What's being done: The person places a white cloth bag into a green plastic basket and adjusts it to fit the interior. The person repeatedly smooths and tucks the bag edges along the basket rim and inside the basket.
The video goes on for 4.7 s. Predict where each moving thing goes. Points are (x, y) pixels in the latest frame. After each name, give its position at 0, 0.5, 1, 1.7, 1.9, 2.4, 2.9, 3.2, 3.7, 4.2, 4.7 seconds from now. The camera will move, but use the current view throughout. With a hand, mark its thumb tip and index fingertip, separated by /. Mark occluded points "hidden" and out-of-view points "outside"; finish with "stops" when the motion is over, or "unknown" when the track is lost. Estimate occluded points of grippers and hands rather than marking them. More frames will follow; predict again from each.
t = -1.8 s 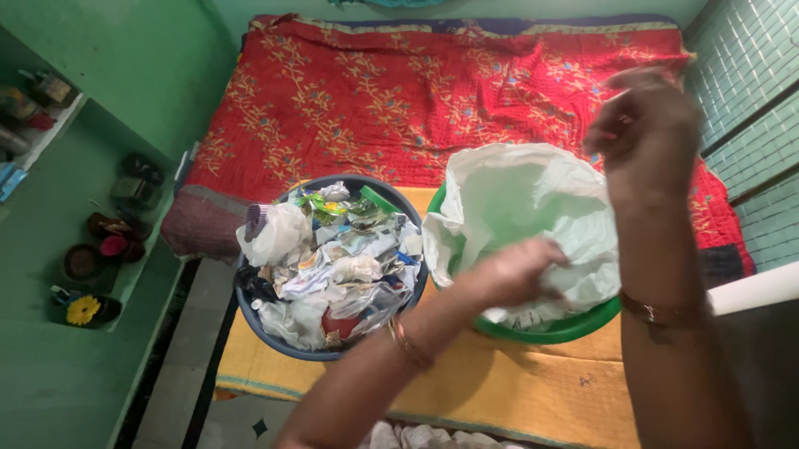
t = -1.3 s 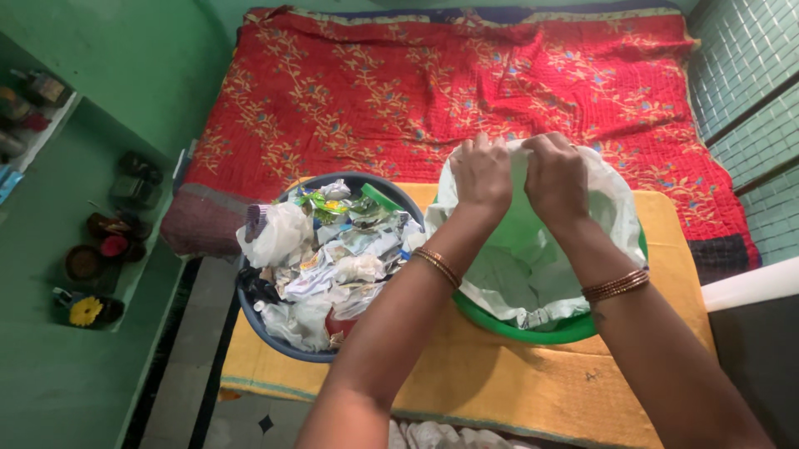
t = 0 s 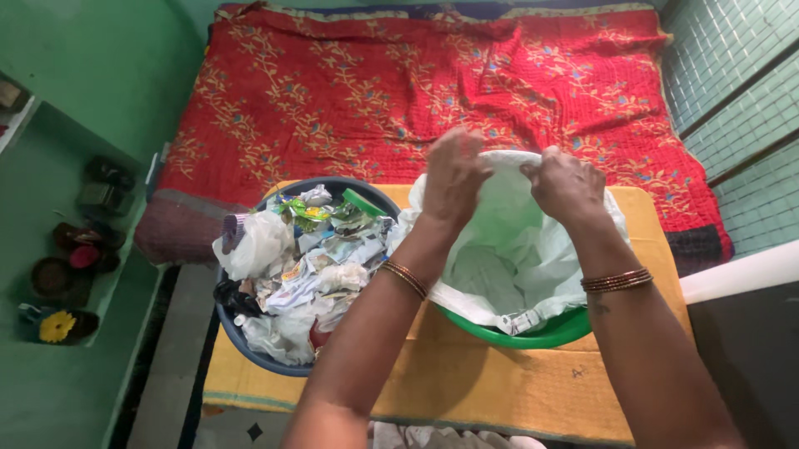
white cloth bag: (512, 243) (514, 242) (515, 242) (512, 237) (517, 230) (517, 231) (527, 235) stops
left hand: (483, 170)/(472, 137) (469, 154)/(467, 151) (464, 159)/(459, 161) (466, 154)/(457, 160) (458, 156)/(454, 161) (451, 160)/(448, 160) (461, 162)/(457, 161) (462, 164)/(457, 161) (466, 163)/(460, 159) (464, 161)/(458, 157) (469, 164)/(464, 160)
right hand: (525, 168)/(550, 167) (512, 163)/(536, 147) (496, 165)/(497, 150) (489, 233)/(486, 226) (461, 242)/(457, 232) (499, 277)/(493, 248) (477, 277)/(471, 259) (448, 261)/(437, 258) (455, 288)/(457, 290) (497, 275)/(501, 275) (456, 259)/(452, 263)

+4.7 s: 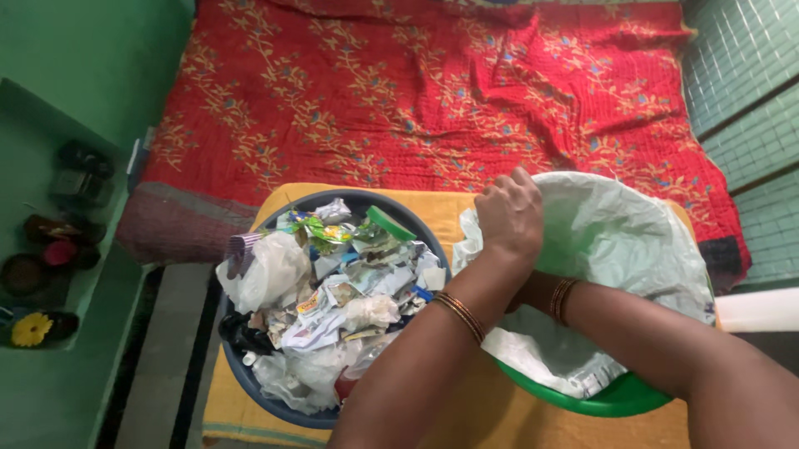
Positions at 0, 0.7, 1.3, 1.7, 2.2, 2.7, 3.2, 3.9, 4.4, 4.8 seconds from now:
white cloth bag: (584, 272) (590, 277) (588, 271) (592, 283) (586, 282) (581, 283) (583, 287) (592, 291) (583, 301) (589, 305)
left hand: (519, 191)/(514, 187) (529, 190)/(524, 187) (523, 188)/(520, 187) (522, 191)/(516, 186) (524, 187)/(520, 181) (529, 189)/(520, 174) (547, 192)/(520, 193) (567, 198)/(570, 192) (490, 244)/(478, 221) (524, 216)/(527, 199)
right hand: (482, 282)/(477, 286) (496, 310)/(496, 307) (517, 308)/(518, 302) (554, 266)/(550, 256) (618, 199)/(633, 197) (558, 204)/(542, 177) (610, 204)/(638, 201) (609, 208)/(617, 202) (583, 212)/(585, 184) (572, 195)/(583, 179)

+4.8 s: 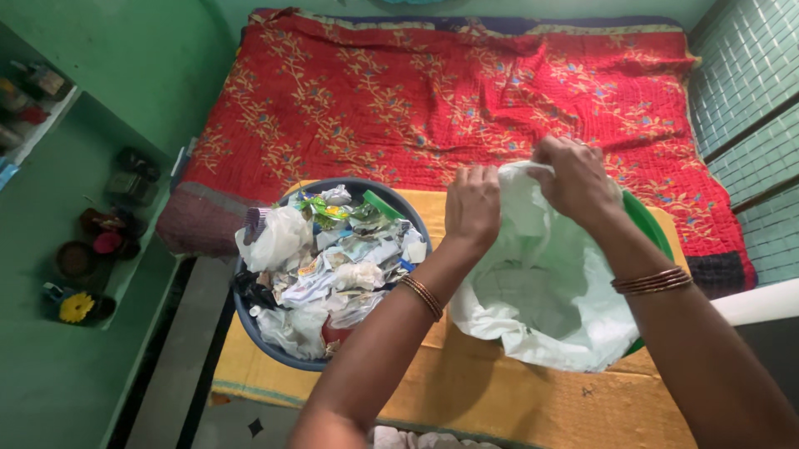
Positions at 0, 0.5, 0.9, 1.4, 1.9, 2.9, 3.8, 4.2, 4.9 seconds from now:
white cloth bag: (543, 267) (546, 268) (538, 268) (544, 270) (546, 270) (553, 267) stops
left hand: (489, 190)/(491, 175) (501, 189)/(503, 172) (505, 191)/(495, 183) (497, 198)/(489, 181) (502, 204)/(496, 186) (495, 213)/(492, 167) (489, 203)/(488, 168) stops
right hand: (528, 172)/(539, 159) (558, 156)/(564, 157) (568, 147)/(565, 145) (532, 186)/(526, 170) (513, 189)/(500, 168) (507, 271)/(506, 270) (484, 285)/(481, 284) (481, 289)/(478, 286) (491, 290)/(486, 288)

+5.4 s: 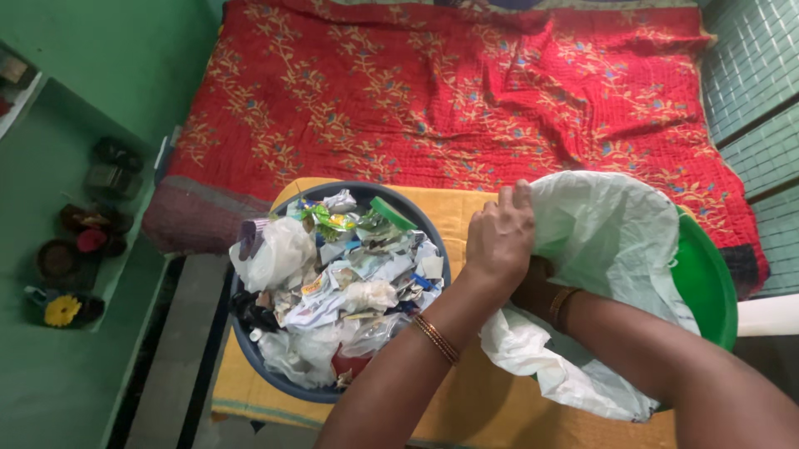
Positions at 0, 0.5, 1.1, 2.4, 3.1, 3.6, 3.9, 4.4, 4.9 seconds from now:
white cloth bag: (593, 284) (597, 287) (593, 289) (600, 283) (603, 287) (609, 291) (598, 285) (612, 288) (589, 272)
left hand: (513, 220)/(517, 181) (518, 222)/(521, 181) (517, 224)/(523, 181) (530, 215)/(535, 177) (529, 218)/(537, 176) (536, 215)/(546, 176) (523, 215)/(536, 171) (536, 218)/(548, 177) (501, 220)/(498, 181)
right hand: (506, 299)/(501, 294) (503, 303)/(497, 298) (517, 297)/(513, 291) (505, 288)/(497, 282) (502, 297)/(493, 291) (501, 300)/(492, 293) (504, 302)/(494, 295) (503, 299)/(492, 292) (547, 314)/(532, 307)

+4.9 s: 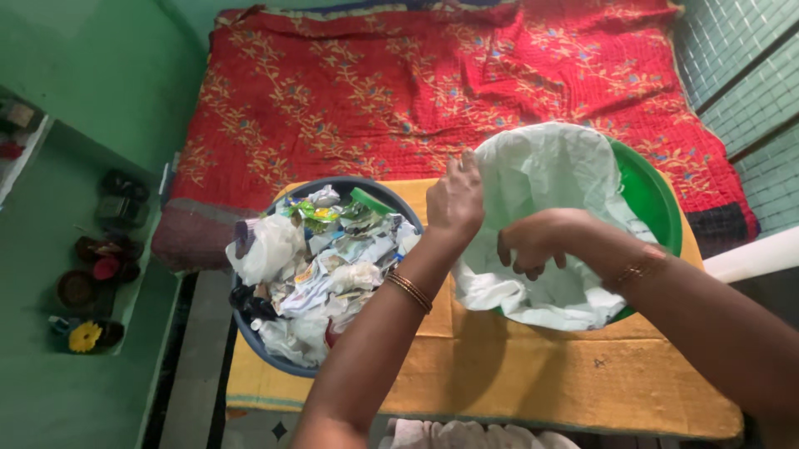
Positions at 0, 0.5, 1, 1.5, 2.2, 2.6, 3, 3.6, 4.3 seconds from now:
left hand: (468, 188)/(462, 153) (462, 205)/(465, 166) (500, 327)/(508, 304) (507, 332)/(508, 307) (538, 335)/(535, 310) (530, 330)/(535, 314) (506, 314)/(511, 305) (558, 293)/(542, 298) (564, 327)/(549, 294)
right hand: (517, 270)/(506, 267) (564, 268)/(553, 258) (547, 352)/(546, 339) (569, 363)/(575, 346) (656, 308)/(654, 308) (663, 300)/(684, 294) (594, 305)/(584, 289) (541, 362)/(516, 344) (576, 322)/(575, 309)

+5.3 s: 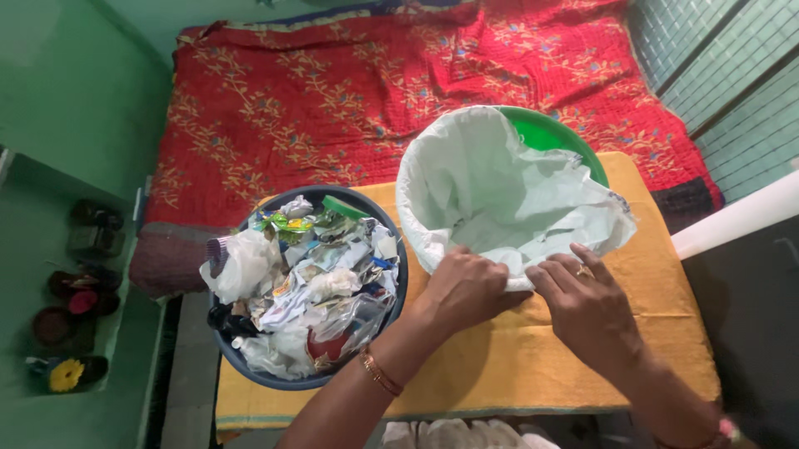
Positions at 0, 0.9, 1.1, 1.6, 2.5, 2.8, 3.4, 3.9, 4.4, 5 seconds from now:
white cloth bag: (506, 206) (510, 226) (516, 223) (509, 219) (493, 224) (496, 229) (501, 231) (499, 228) (496, 233) (504, 214)
left hand: (527, 299)/(496, 287) (508, 326)/(471, 312) (509, 323)/(468, 309) (505, 318)/(464, 304) (500, 276)/(482, 272) (413, 139)/(413, 135) (420, 165)/(428, 170) (412, 179)/(412, 183) (398, 197)/(388, 195) (398, 205)/(391, 202)
right hand: (540, 294)/(530, 271) (473, 257)/(476, 257) (473, 241)/(474, 240) (470, 254)/(467, 250) (487, 238)/(482, 233) (450, 134)/(456, 133) (439, 133)/(438, 134) (434, 129)/(435, 131) (431, 140)/(433, 139) (486, 309)/(466, 290)

